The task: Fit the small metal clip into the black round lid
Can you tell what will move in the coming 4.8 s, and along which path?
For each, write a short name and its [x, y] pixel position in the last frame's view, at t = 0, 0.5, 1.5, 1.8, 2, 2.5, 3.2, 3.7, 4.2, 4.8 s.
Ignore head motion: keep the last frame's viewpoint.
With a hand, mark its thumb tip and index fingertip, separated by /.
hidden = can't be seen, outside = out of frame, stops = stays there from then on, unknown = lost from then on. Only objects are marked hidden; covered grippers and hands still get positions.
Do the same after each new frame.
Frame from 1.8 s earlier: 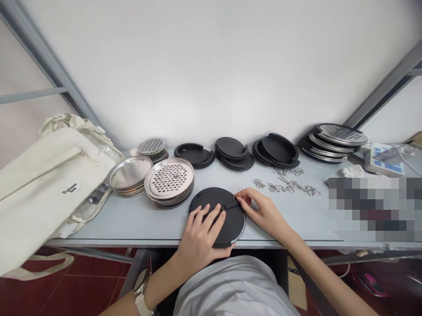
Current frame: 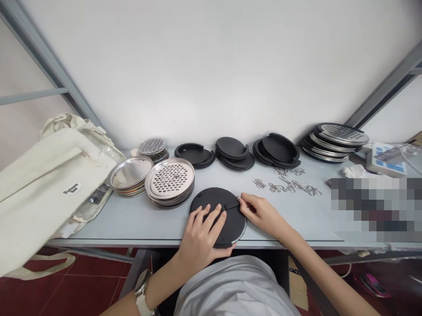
right hand: [241, 202]/[249, 212] [241, 203]/[248, 212] [242, 204]/[251, 212] [239, 201]/[249, 211] [238, 199]/[247, 209] [238, 198]/[244, 208] [240, 198]/[240, 202] [240, 199]/[234, 199] stops

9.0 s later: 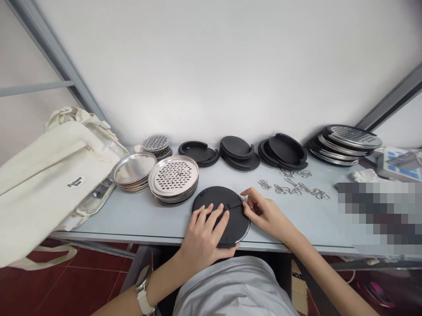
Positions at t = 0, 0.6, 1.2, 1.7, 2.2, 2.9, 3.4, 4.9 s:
right hand: [244, 204]/[241, 201] [243, 205]/[241, 202] [243, 205]/[240, 200] [244, 204]/[240, 202] [244, 205]/[241, 202] [245, 203]/[242, 204] [245, 204]/[242, 205] [242, 197]/[249, 207]

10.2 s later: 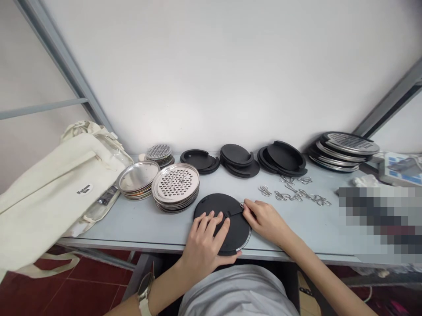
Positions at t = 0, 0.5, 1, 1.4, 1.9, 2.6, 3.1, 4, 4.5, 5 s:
right hand: [244, 206]/[248, 216] [244, 207]/[248, 216] [244, 207]/[248, 217] [243, 205]/[247, 215] [242, 203]/[246, 212] [244, 202]/[240, 205] [244, 210]/[243, 208] [244, 211]/[241, 207] [246, 211]/[242, 206] [246, 213]/[244, 209]

